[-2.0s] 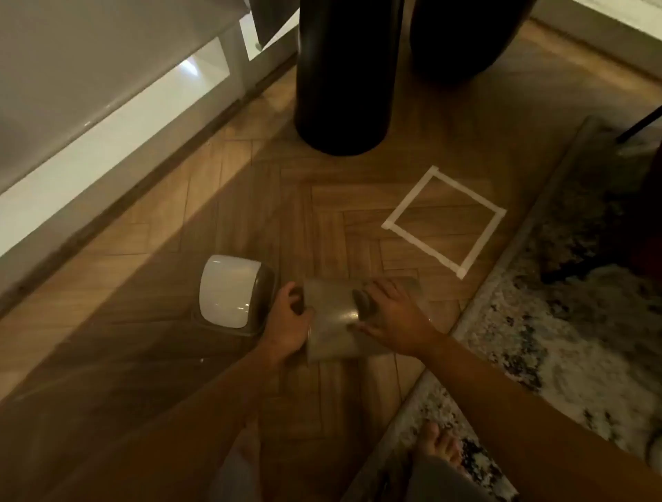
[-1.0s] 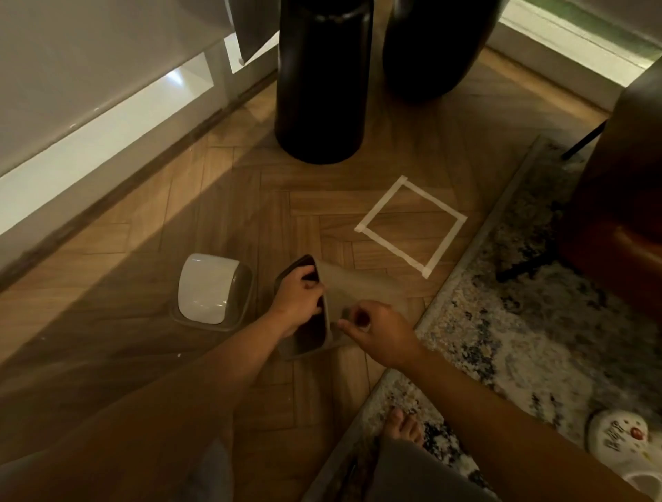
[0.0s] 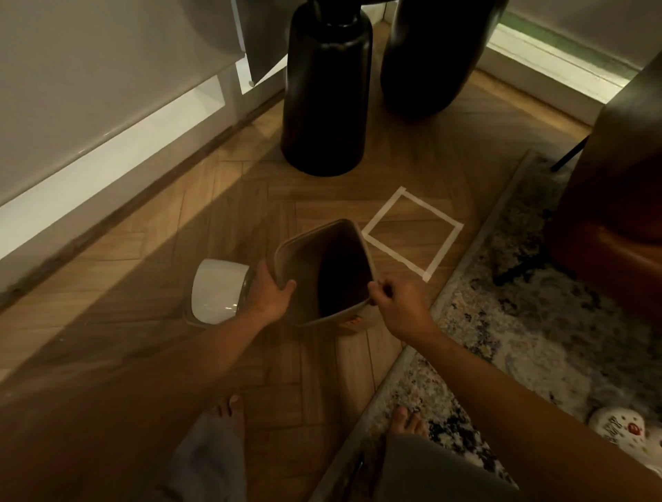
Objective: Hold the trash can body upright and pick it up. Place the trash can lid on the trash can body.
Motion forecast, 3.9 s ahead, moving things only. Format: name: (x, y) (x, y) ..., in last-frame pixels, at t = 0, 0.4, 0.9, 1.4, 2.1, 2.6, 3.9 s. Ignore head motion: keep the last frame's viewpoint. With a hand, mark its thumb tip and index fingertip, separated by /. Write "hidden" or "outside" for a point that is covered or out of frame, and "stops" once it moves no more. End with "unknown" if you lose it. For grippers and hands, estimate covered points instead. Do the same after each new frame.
beige trash can body: (328, 274) (322, 278) (329, 275) (346, 292) (344, 300) (343, 300) (351, 297)
left hand: (295, 279)/(275, 262) (277, 276)/(281, 266) (285, 257)/(282, 250) (316, 299)/(303, 256) (318, 335)/(313, 267) (315, 334)/(314, 268) (195, 289)/(189, 268)
right hand: (372, 283)/(372, 299) (363, 276)/(370, 259) (370, 287)/(374, 248) (382, 312)/(393, 276) (342, 352)/(389, 293) (341, 350)/(389, 296) (222, 284)/(239, 252)

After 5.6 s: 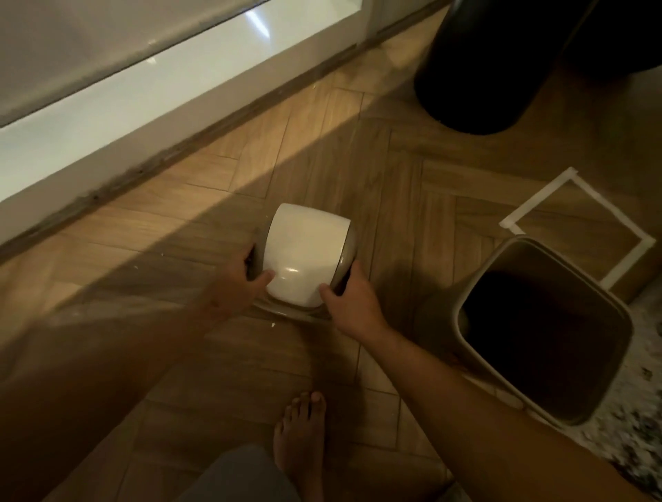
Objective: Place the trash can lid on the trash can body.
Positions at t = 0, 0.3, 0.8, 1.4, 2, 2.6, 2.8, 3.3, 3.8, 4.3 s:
trash can lid with white swing flap: (305, 259) (301, 257) (373, 248) (577, 256) (610, 323) (582, 329) (588, 332) (586, 331) (559, 327) (569, 330)
left hand: (275, 271)/(253, 242) (258, 275)/(237, 238) (311, 272)/(287, 220) (492, 266)/(466, 202) (535, 311)/(516, 253) (520, 321)/(493, 263) (536, 326)/(506, 266) (509, 299)/(494, 264) (622, 226)/(593, 240) (619, 256)/(595, 248)
right hand: (322, 285)/(346, 256) (323, 292)/(354, 244) (418, 288)/(450, 221) (630, 318)/outside (644, 386)/outside (606, 393)/outside (603, 392)/(651, 360) outside outside/(632, 283) outside/(620, 294)

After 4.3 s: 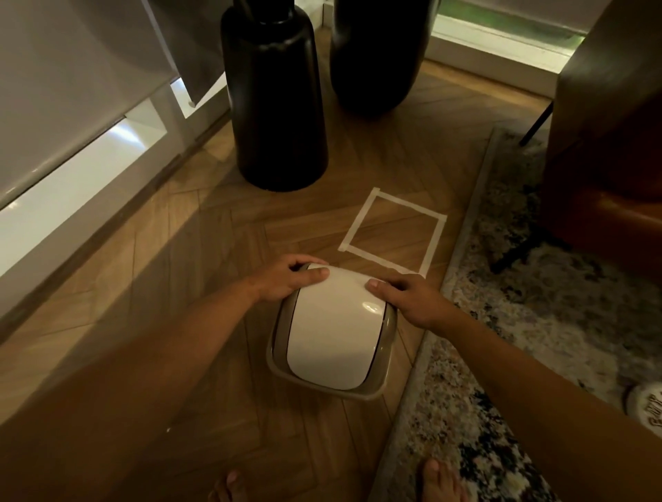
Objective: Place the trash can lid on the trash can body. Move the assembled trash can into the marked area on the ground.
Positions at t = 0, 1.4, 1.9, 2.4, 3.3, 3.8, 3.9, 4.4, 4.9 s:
beige trash can body: hidden (319, 384) (308, 385) (312, 379) (319, 383) (345, 364) (344, 354) (338, 368) (337, 368)
trash can lid with white swing flap: (334, 329) (327, 317) (321, 317) (318, 316) (344, 317) (352, 298) (355, 287) (354, 304) (357, 301)
left hand: (328, 271)/(332, 266) (279, 340)/(285, 346) (272, 302)/(280, 302) (280, 271)/(287, 278) (285, 301)/(281, 295) (316, 322)/(301, 302) (310, 311)/(299, 293) (305, 309)/(298, 283) (302, 314)/(297, 289)
right hand: (367, 281)/(362, 288) (302, 369)/(300, 313) (297, 354)/(306, 296) (286, 343)/(299, 278) (349, 281)/(383, 276) (375, 292)/(383, 299) (375, 303)/(377, 304) (380, 340)/(392, 319) (380, 343)/(394, 319)

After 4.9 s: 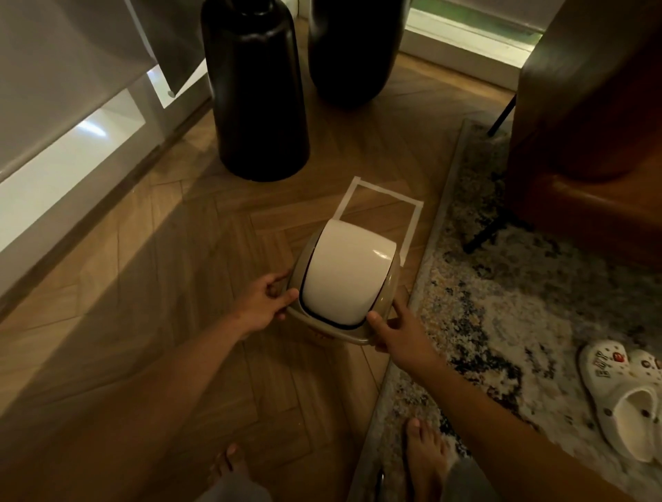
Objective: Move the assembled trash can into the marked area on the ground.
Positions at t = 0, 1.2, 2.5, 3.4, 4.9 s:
beige trash can body: (331, 334) (340, 335) (376, 244) (384, 220) (395, 193)
trash can lid with white swing flap: (345, 277) (349, 277) (392, 190) (400, 165) (411, 143)
left hand: (296, 291)/(289, 270) (318, 323)/(300, 266) (361, 227)/(349, 187) (376, 197)/(365, 161) (372, 158)/(365, 143)
right hand: (368, 313)/(379, 293) (345, 335)/(396, 285) (391, 236)/(436, 207) (399, 208)/(439, 182) (423, 172)/(442, 167)

